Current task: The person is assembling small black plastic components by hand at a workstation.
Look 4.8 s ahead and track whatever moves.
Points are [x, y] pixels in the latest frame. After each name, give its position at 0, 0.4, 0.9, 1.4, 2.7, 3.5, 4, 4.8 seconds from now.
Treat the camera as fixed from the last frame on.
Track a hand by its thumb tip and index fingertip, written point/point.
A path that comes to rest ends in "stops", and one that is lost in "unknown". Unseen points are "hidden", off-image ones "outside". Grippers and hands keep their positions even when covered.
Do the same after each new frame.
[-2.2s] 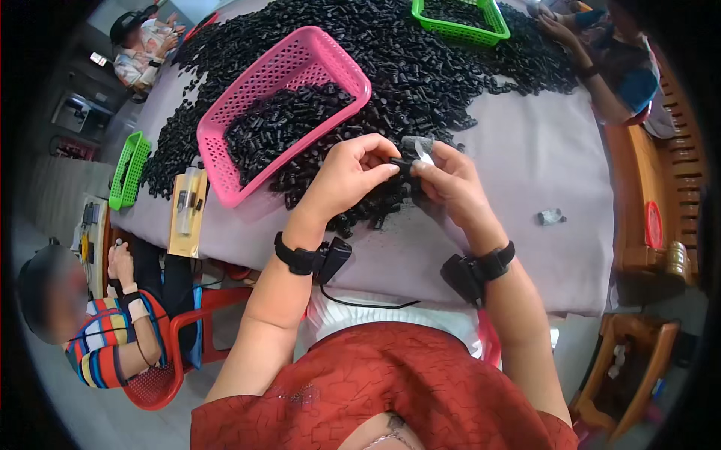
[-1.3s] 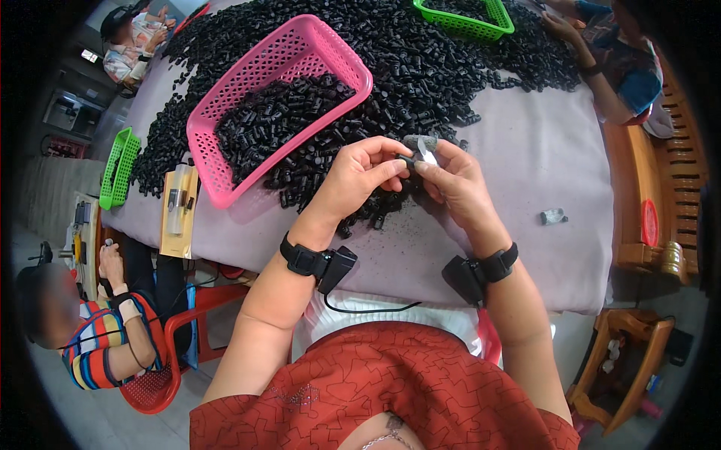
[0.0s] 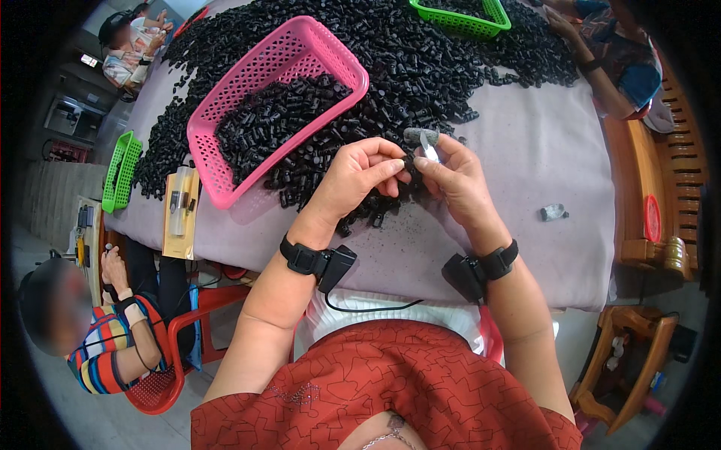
small knife with white-taped handle: [431, 154] [428, 155] [431, 152] [426, 156] [410, 173] [410, 174] [412, 166] [408, 174]
small black plastic part: [408, 160] [408, 164] [408, 159] [407, 160] [391, 159] stops
left hand: [398, 162]/[404, 158] [403, 166]/[408, 165] [399, 165]/[402, 161] [398, 162]/[405, 150] [382, 150]/[395, 136] stops
right hand: [419, 157]/[417, 151] [416, 162]/[414, 150] [419, 156]/[416, 147] [415, 161]/[412, 148] [403, 181]/[392, 147] [404, 182]/[392, 151] [406, 172]/[396, 158] [403, 181]/[391, 151]

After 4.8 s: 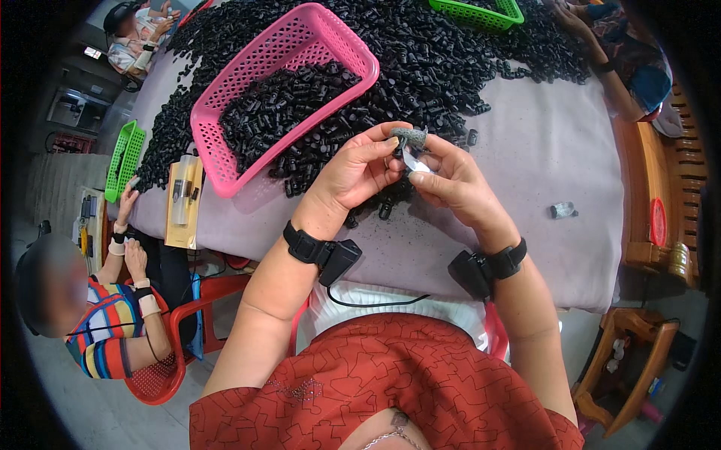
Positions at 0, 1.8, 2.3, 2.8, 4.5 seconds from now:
small knife with white-taped handle: [418, 165] [434, 144] [464, 186] [469, 191] [462, 190]
right hand: [412, 173]/[401, 141] [431, 147]/[427, 146] [459, 188]/[458, 193] [465, 195]/[462, 199] [461, 198]/[463, 206]

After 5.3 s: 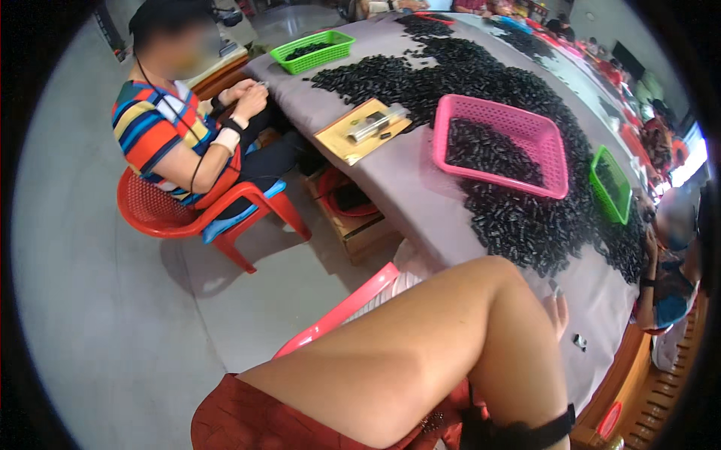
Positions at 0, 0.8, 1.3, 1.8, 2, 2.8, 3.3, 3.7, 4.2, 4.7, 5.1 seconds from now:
small knife with white-taped handle: [555, 295] [548, 291] [557, 325] [547, 285] [550, 293] [548, 251] [549, 242] [547, 245] [540, 249] stops
right hand: [553, 295]/[551, 296] [546, 292]/[544, 286] [556, 322]/[553, 321] [543, 286]/[540, 285] [547, 293]/[544, 297] [547, 250]/[542, 255] [546, 242]/[542, 244] [545, 245]/[543, 235] [539, 248]/[539, 229] stops

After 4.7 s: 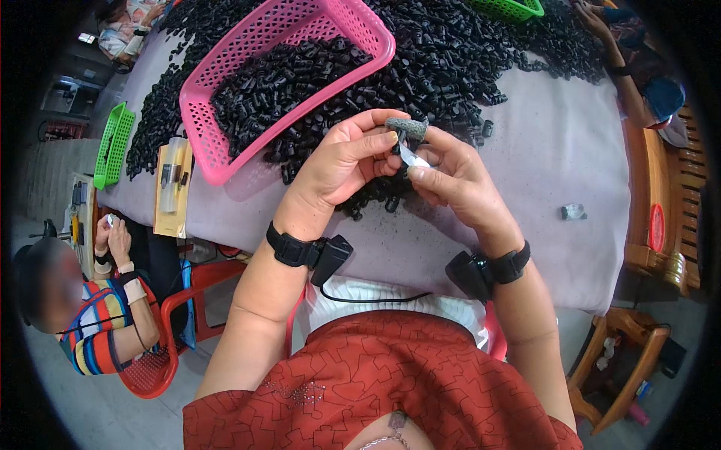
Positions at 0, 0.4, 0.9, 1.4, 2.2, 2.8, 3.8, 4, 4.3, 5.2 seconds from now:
small knife with white-taped handle: [417, 162] [417, 163] [421, 157] [418, 163] [436, 137] [431, 140] [415, 163] stops
small black plastic part: [398, 144] [398, 143] [399, 143] [398, 143] [385, 127] [390, 127] [396, 142] [397, 144] stops
left hand: [390, 132]/[405, 116] [390, 133]/[406, 117] [394, 133]/[408, 118] [390, 132]/[407, 114] [379, 119]/[395, 108] [379, 118]/[401, 107] [390, 128]/[407, 108] [391, 129]/[408, 109] stops
right hand: [412, 167]/[397, 133] [411, 170]/[397, 130] [414, 163]/[400, 131] [412, 170]/[396, 131] [433, 136]/[423, 132] [425, 142]/[424, 145] [410, 170]/[397, 131] [410, 170]/[396, 131] [410, 169]/[395, 133] [410, 169]/[397, 139]

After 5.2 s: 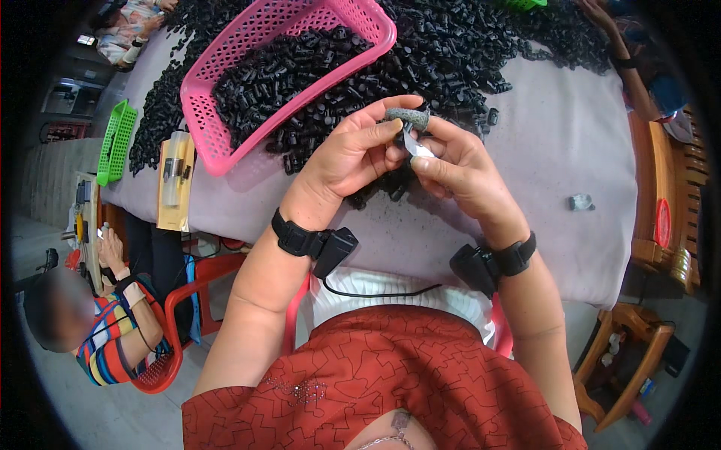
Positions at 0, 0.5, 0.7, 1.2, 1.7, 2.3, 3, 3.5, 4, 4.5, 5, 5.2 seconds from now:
small knife with white-taped handle: [421, 152] [422, 154] [423, 151] [421, 152] [438, 138] [454, 120] [444, 120] [444, 118] [437, 122] [426, 140] [420, 151] [420, 149]
small black plastic part: [401, 135] [401, 134] [401, 136] [402, 135] [390, 111] hidden hidden hidden hidden hidden hidden hidden
small black plastic part: hidden hidden hidden hidden hidden hidden hidden hidden [405, 121] [392, 113] [402, 129] [400, 130]
left hand: [394, 121]/[418, 99] [394, 121]/[417, 98] [394, 122]/[418, 99] [395, 120]/[417, 101] [382, 102]/[391, 87] [389, 133]/[395, 118] [395, 146]/[401, 126] [407, 143]/[406, 127] [413, 135]/[414, 114] [381, 106]/[397, 94] [394, 117]/[409, 99] [393, 117]/[409, 100]
right hand: [414, 157]/[400, 127] [414, 159]/[399, 125] [416, 157]/[399, 125] [414, 159]/[395, 121] [430, 141]/[416, 117] [448, 117]/[433, 102] [440, 120]/[431, 121] [440, 119]/[429, 118] [433, 123]/[419, 114] [421, 143]/[414, 112] [413, 156]/[404, 119] [415, 156]/[403, 117]

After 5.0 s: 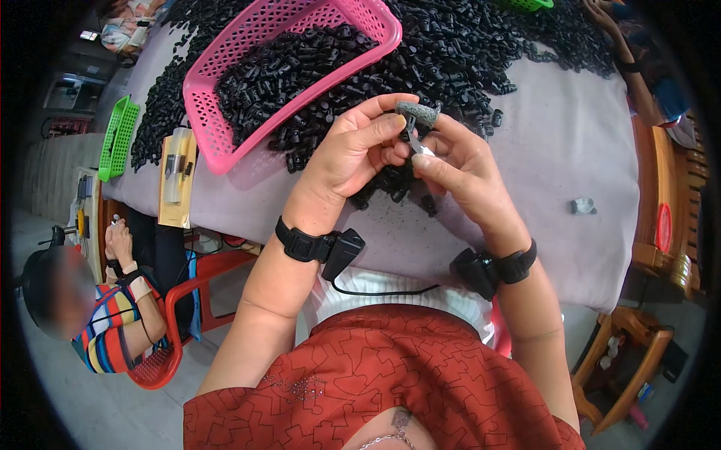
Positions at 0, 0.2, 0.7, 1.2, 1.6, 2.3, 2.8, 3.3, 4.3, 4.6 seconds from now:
small knife with white-taped handle: [424, 152] [423, 150] [426, 143] [442, 127] [439, 127] [421, 149] [427, 146] [423, 155] [429, 147] [427, 158]
small black plastic part: [406, 129] [404, 131] [407, 134] [397, 118] [395, 113] [404, 131] [405, 138] stops
left hand: [397, 118]/[413, 99] [396, 118]/[413, 100] [399, 119]/[417, 103] [389, 109]/[403, 98] [384, 105]/[401, 93] [395, 119]/[412, 98] [400, 128]/[422, 104] stops
right hand: [416, 158]/[407, 120] [418, 158]/[406, 118] [418, 151]/[408, 121] [434, 130]/[427, 122] [431, 132]/[426, 124] [415, 156]/[405, 116] [417, 154]/[405, 124] [415, 161]/[403, 127] [421, 155]/[407, 130] [420, 161]/[404, 131]

